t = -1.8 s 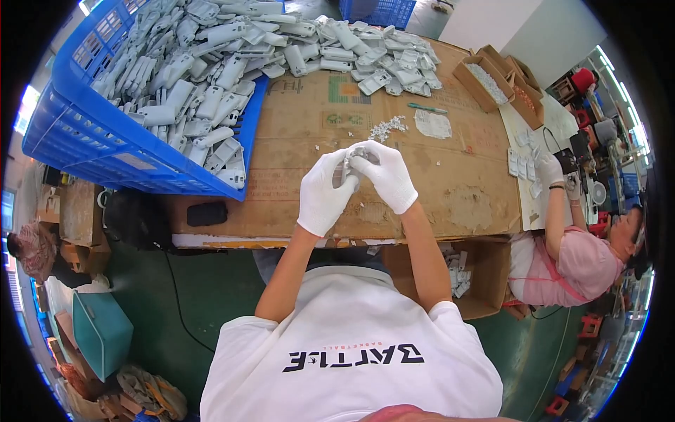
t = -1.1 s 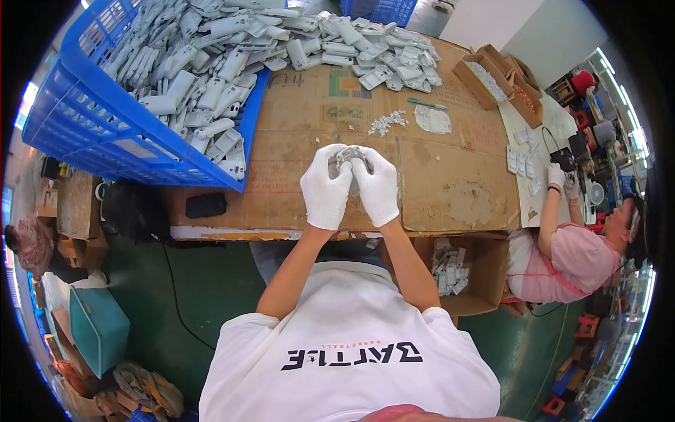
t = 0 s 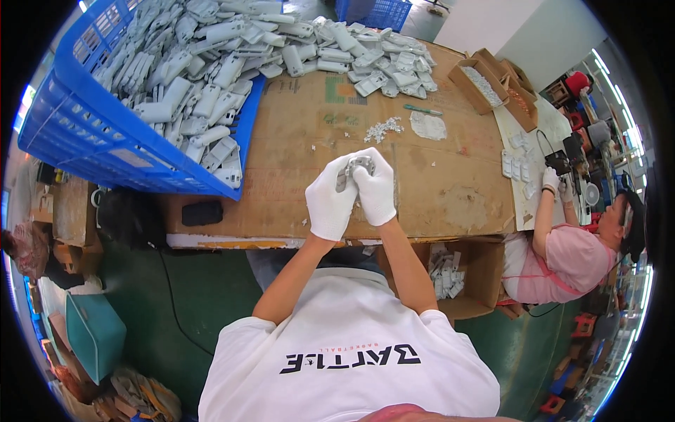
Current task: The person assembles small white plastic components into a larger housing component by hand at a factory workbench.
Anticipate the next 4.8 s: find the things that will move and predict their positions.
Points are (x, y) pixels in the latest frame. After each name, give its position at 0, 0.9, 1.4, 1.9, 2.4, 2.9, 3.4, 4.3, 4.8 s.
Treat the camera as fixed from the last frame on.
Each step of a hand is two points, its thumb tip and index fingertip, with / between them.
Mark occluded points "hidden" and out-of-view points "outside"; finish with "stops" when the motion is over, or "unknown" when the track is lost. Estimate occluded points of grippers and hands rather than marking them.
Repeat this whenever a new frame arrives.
white plastic housing: (358, 169) (407, 147) (509, 167) hidden hidden hidden hidden hidden hidden
white plastic housing: hidden hidden hidden (329, 126) (332, 170) (336, 177) (344, 180) (347, 197) (358, 193)
left hand: (353, 177)/(349, 157) (402, 152)/(401, 131) (364, 92)/(359, 85) (326, 127)/(310, 108) (330, 176)/(323, 150) (344, 177)/(332, 168) (346, 185)/(341, 177) (330, 196)/(333, 190) (352, 196)/(350, 179)
right hand: (355, 170)/(349, 163) (397, 167)/(409, 160) (491, 160)/(502, 163) (398, 134)/(398, 133) (410, 134)/(411, 136) (345, 173)/(346, 169) (346, 174)/(346, 164) (337, 198)/(335, 182) (360, 193)/(353, 175)

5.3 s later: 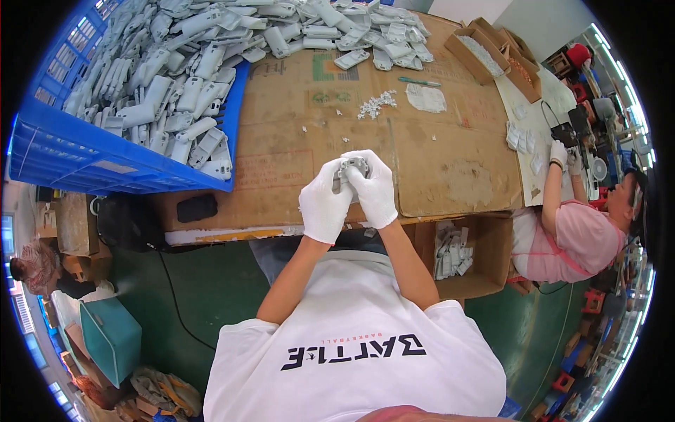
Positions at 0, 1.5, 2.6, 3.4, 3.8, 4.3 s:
white plastic housing: (351, 172) (508, 132) hidden hidden hidden hidden
white plastic housing: (351, 59) (345, 62) (333, 166) (343, 165) (344, 161) (347, 168)
left hand: (349, 179)/(343, 162) (348, 70)/(342, 65) (334, 169)/(327, 144) (341, 168)/(341, 151) (340, 163)/(339, 151) (341, 167)/(340, 157)
right hand: (350, 169)/(344, 159) (480, 121)/(479, 118) (389, 110)/(390, 108) (347, 160)/(348, 142) (352, 161)/(354, 148) (350, 162)/(351, 161)

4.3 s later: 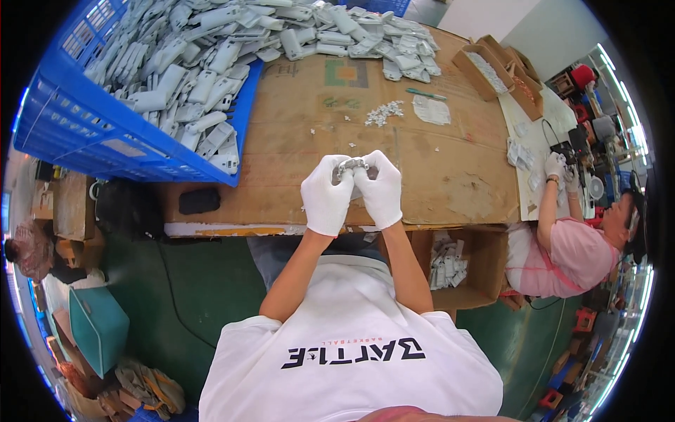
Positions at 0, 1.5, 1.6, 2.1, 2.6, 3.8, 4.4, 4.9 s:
white plastic housing: hidden (295, 107) (292, 129) (284, 155) (295, 160) (332, 167) (344, 165) (343, 172)
left hand: (346, 171)/(346, 162) (309, 122)/(308, 106) (302, 141)/(304, 126) (276, 155)/(278, 146) (291, 152)/(300, 146) (337, 170)/(324, 151) (345, 178)/(340, 154) (337, 171)/(337, 156)
right hand: (354, 167)/(356, 167) (395, 118)/(399, 119) (400, 116)/(404, 119) (414, 123)/(414, 120) (404, 124)/(406, 122) (342, 167)/(340, 160) (345, 161)/(343, 151) (346, 167)/(342, 153)

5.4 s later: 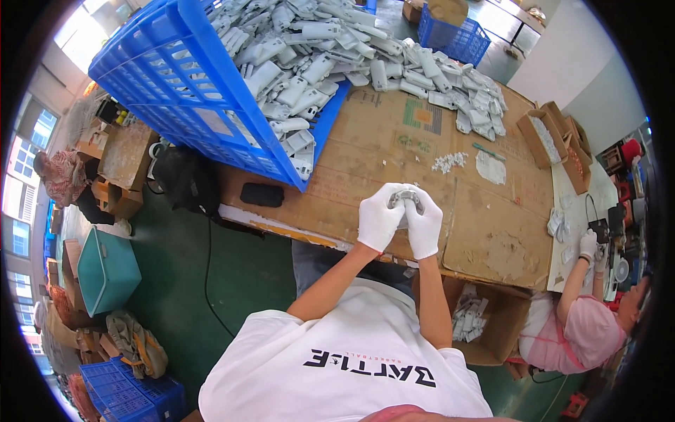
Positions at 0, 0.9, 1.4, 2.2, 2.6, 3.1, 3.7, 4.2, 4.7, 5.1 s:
white plastic housing: (404, 204) (400, 203) (405, 201) (404, 200) (450, 196) (553, 215) hidden hidden hidden hidden
white plastic housing: hidden hidden hidden hidden hidden hidden (464, 105) (424, 166) (417, 176) (418, 184)
left hand: (397, 202)/(403, 188) (398, 199)/(400, 189) (398, 205)/(400, 188) (404, 203)/(404, 186) (452, 205)/(453, 186) (462, 128)/(463, 115) (457, 110)/(451, 110) (413, 173)/(415, 147) (415, 183)/(410, 163) (412, 181)/(413, 171)
right hand: (406, 201)/(405, 187) (405, 203)/(403, 185) (405, 203)/(403, 187) (406, 201)/(407, 187) (445, 216)/(452, 215) (541, 213)/(548, 215) (459, 156)/(461, 154) (445, 158)/(444, 154) (420, 175)/(430, 167) (422, 181)/(423, 167)

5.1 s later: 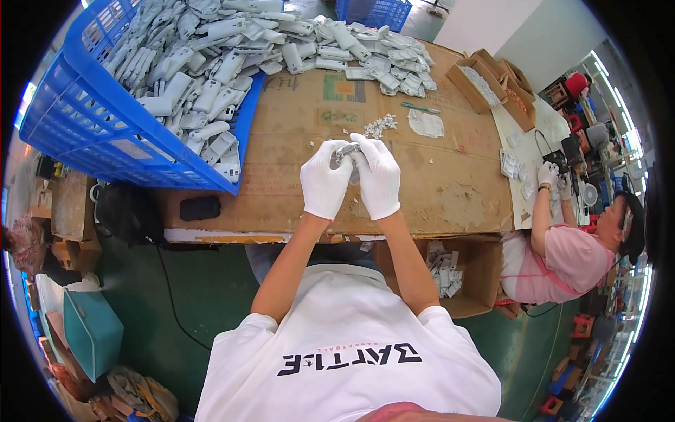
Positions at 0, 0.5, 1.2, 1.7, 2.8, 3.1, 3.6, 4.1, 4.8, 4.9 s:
white plastic housing: (349, 158) (349, 167) (354, 166) (358, 165) (513, 164) (508, 164) hidden hidden hidden hidden
white plastic housing: hidden hidden hidden hidden hidden (388, 79) (388, 79) (388, 79) (394, 80) (403, 80)
left hand: (346, 157)/(344, 146) (346, 166)/(346, 155) (352, 171)/(350, 154) (354, 172)/(353, 153) (417, 182)/(417, 173) (424, 201)/(420, 167) (371, 178)/(373, 166) (359, 169)/(361, 171) (334, 189)/(342, 179) (325, 190)/(334, 182)
right hand: (356, 155)/(354, 140) (356, 163)/(354, 153) (355, 163)/(347, 154) (357, 163)/(352, 157) (510, 161)/(511, 161) (476, 143)/(483, 140) (372, 129)/(365, 123) (339, 118)/(339, 108) (382, 89)/(388, 84) (387, 89)/(391, 86)

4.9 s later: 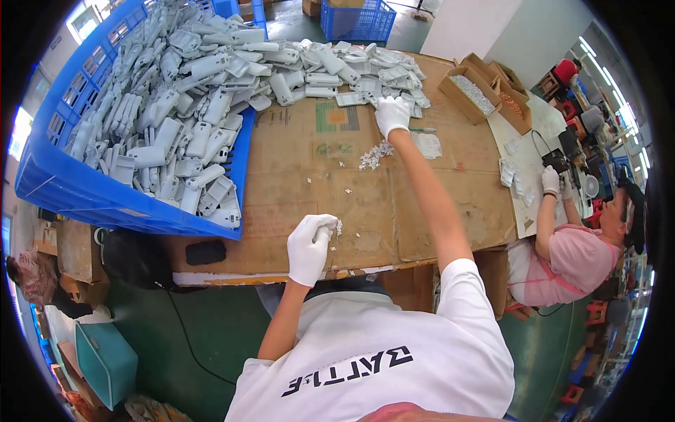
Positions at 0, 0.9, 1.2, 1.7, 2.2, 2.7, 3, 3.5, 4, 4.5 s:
white plastic housing: (391, 100) (298, 230) (298, 237) (291, 237) (299, 230) (311, 237) (315, 239) (325, 238) (328, 235) (336, 236)
left hand: (324, 227)/(333, 219) (301, 235)/(286, 206) (298, 238)/(290, 215) (294, 234)/(284, 216) (307, 230)/(296, 215) (315, 228)/(312, 222) (316, 230)/(312, 224) (322, 233)/(316, 212) (327, 234)/(322, 218) (337, 236)/(331, 218)
right hand: (377, 110)/(381, 106) (347, 191)/(347, 183) (312, 182)/(308, 177) (310, 204)/(309, 199) (306, 223)/(312, 218) (324, 226)/(316, 215) (326, 227)/(321, 220) (330, 227)/(324, 219) (330, 226)/(329, 226) (340, 227)/(338, 227)

